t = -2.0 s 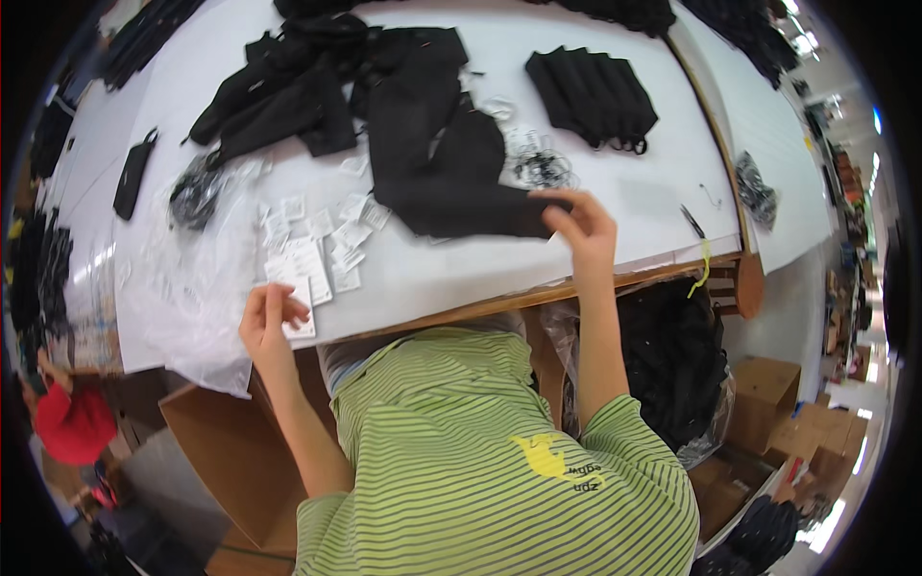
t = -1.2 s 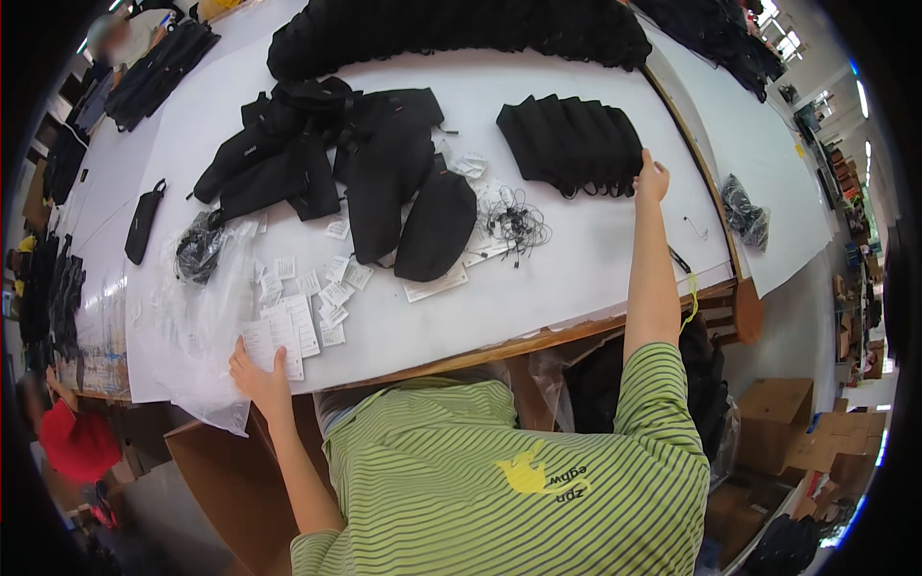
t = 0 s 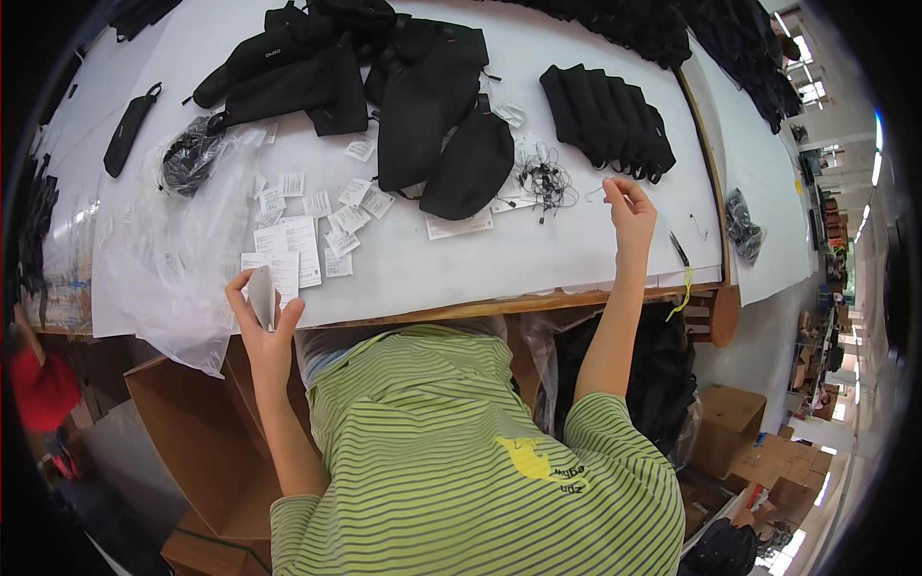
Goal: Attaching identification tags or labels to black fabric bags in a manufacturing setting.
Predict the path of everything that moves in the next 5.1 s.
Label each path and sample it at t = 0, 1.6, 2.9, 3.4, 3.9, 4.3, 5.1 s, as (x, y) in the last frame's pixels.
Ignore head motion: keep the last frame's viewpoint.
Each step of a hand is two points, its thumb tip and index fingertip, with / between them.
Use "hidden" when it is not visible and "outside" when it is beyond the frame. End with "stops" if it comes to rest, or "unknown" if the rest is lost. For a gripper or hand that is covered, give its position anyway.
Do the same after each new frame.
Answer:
black zip pouch: (408, 130) (408, 130) (410, 132) (421, 109) (388, 204) (382, 201) (389, 215)
black and white hang tag: (261, 297) (381, 298) (445, 297) (461, 313) hidden hidden (406, 302)
thin black tag string: (595, 193) (414, 283) (480, 273) hidden hidden hidden (398, 275)
left hand: (291, 297)/(254, 272) (392, 294)/(386, 283) (397, 76)/(383, 82) (431, 50)/(436, 52) (374, 269)/(359, 270) (382, 275)/(378, 264) (389, 283)/(385, 274)
right hand: (606, 180)/(605, 180) (412, 288)/(417, 279) (470, 291)/(468, 293) (483, 307)/(482, 308) (402, 264)/(407, 263) (397, 276)/(402, 270) (425, 262)/(425, 254)

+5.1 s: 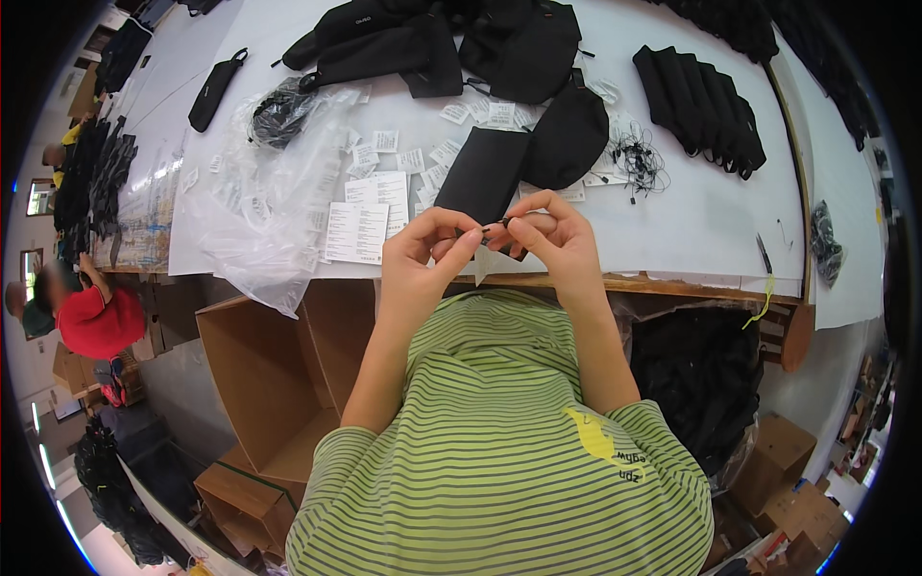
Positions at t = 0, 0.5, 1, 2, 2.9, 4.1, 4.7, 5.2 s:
black zip pouch: (481, 174) (481, 177) (481, 177) (478, 178) (471, 172) (449, 157) (494, 240) (494, 243)
black and white hang tag: (491, 259) (496, 262) (490, 269) (584, 232) (571, 232) (608, 251) (620, 203) (628, 204)
thin black tag string: (486, 232) (486, 237) (474, 242) (577, 209) (568, 208) (568, 222) (595, 258) (592, 254)
left hand: (476, 239)/(473, 229) (479, 242)/(476, 237) (485, 244)/(479, 239) (456, 198)/(464, 182) (438, 196)/(448, 180) (423, 197)/(423, 189) (452, 273)/(460, 264) (452, 275)/(462, 264)
right hand: (514, 222)/(514, 214) (507, 225)/(505, 229) (497, 231)/(500, 233) (615, 186)/(605, 195) (589, 196)/(583, 202) (584, 254)/(602, 219) (629, 196)/(614, 206) (637, 198)/(626, 211)

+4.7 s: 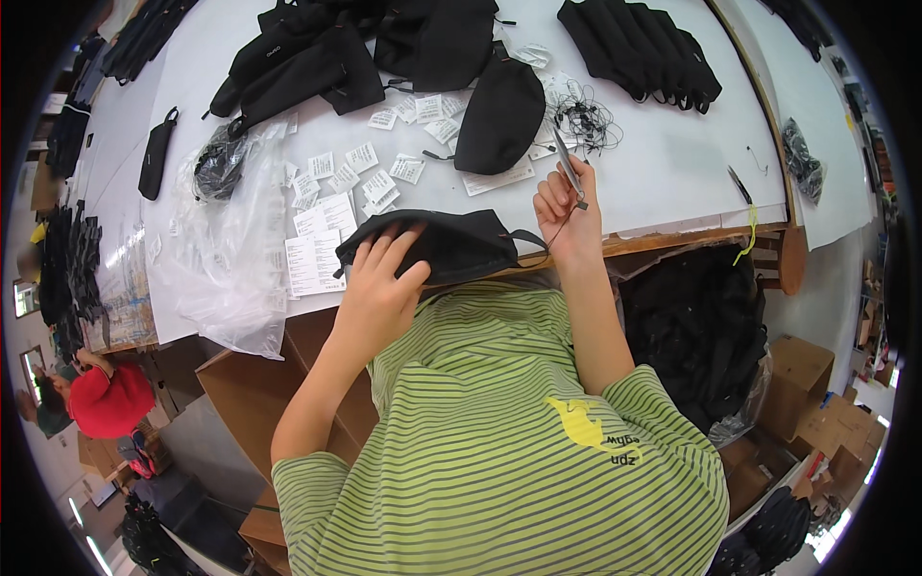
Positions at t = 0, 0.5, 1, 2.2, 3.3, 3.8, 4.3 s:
black zip pouch: (439, 245) (441, 248) (444, 254) (447, 254) (440, 226) (435, 208) (386, 205)
black and white hang tag: (569, 170) (578, 169) (569, 152) (542, 140) hidden hidden hidden
thin black tag string: (556, 233) (552, 229) (553, 218) (551, 206) hidden hidden hidden
left hand: (413, 284)/(417, 274) (414, 285)/(420, 273) (421, 292)/(422, 280) (436, 296)/(435, 281) (381, 186)/(373, 176) (425, 219)/(383, 180) (394, 215)/(383, 194)
right hand: (578, 160)/(564, 174) (586, 160)/(578, 177) (591, 151)/(582, 158) (563, 138)/(558, 139) (486, 248)/(496, 237) (482, 244)/(492, 230) (480, 233)/(486, 239)

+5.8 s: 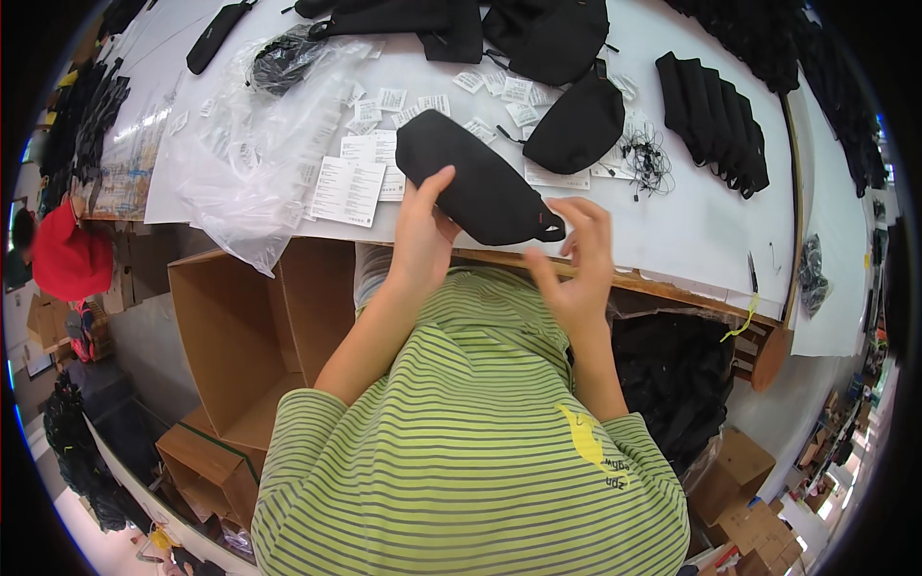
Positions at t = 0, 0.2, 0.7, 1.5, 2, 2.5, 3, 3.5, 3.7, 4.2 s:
black zip pouch: (473, 180) (485, 189) (516, 182) (518, 235) (509, 226) (500, 241) (633, 167) (800, 159) (751, 155) (760, 155)
left hand: (442, 167)/(452, 158) (461, 188)/(460, 177) (485, 179)/(515, 153) (529, 209)/(526, 190) (488, 155)/(490, 147) (448, 199)/(455, 201) (440, 168)/(447, 185) (445, 201)/(446, 196) (444, 199)/(447, 195) (451, 198)/(454, 193)
right hand: (531, 243)/(557, 207) (520, 231)/(531, 211) (550, 201)/(561, 174) (558, 199)/(558, 195) (558, 198)/(556, 195) (558, 228)/(552, 213) (652, 213)/(636, 191) (786, 181)/(803, 185) (737, 176)/(750, 166) (654, 195)/(662, 197)

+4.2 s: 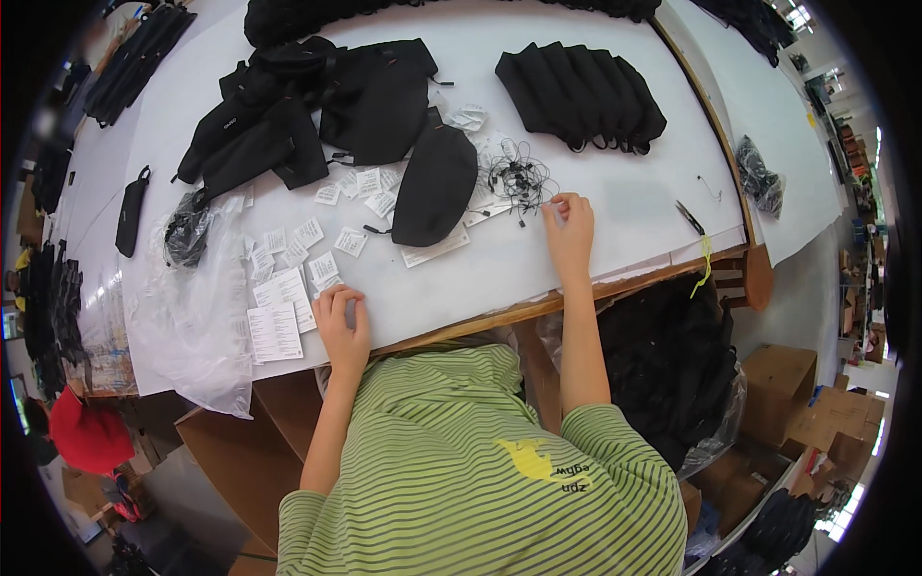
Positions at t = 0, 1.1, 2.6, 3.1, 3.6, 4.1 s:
black zip pouch: (434, 186) (434, 186) (434, 186) (434, 186) (434, 186) (423, 149)
black and white hang tag: (274, 333) (258, 326) (362, 352) (367, 353) (391, 361) (419, 376)
thin black tag string: (547, 202) (585, 216) (389, 321) (389, 309) (389, 298) (440, 318)
left hand: (358, 304)/(358, 299) (268, 332)/(266, 325) (379, 344)/(366, 314) (376, 345)/(365, 314) (376, 292)/(378, 288) (395, 199)/(391, 188)
right hand: (547, 204)/(556, 202) (603, 228)/(608, 227) (384, 325)/(388, 313) (384, 324)/(389, 322) (402, 313)/(401, 325) (447, 333)/(443, 342)

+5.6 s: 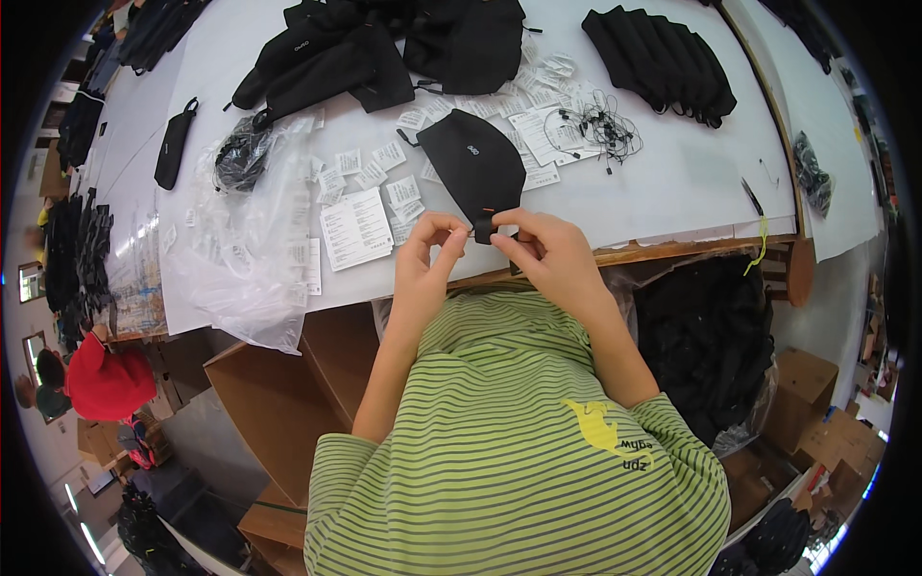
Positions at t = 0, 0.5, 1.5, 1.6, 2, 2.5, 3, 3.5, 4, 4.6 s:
black zip pouch: (475, 163) (477, 165) (467, 171) (466, 171) (465, 173) (480, 173) (475, 213) (484, 254) (461, 241) (458, 237)
black and white hang tag: (519, 265) (513, 274) (498, 278) (497, 280) (496, 282) (513, 280) (530, 278) (533, 271) (535, 265) (550, 239)
thin black tag string: (483, 232) (491, 246) (492, 244) (491, 245) (490, 246) hidden hidden hidden hidden (524, 233)
left hand: (466, 236)/(466, 234) (487, 252)/(486, 248) (483, 253)/(477, 249) (483, 254)/(475, 250) (485, 255)/(477, 251) (537, 300)/(536, 286) (467, 248)/(478, 229) (465, 287)/(483, 267) (459, 271)/(449, 260) (450, 267)/(443, 255)
right hand: (500, 242)/(503, 230) (499, 242)/(504, 244) (504, 239)/(505, 239) (501, 243)/(506, 241) (498, 247)/(505, 247) (500, 197)/(499, 172) (515, 214)/(503, 199) (490, 224)/(476, 208) (546, 298)/(548, 239) (550, 245)/(558, 226)

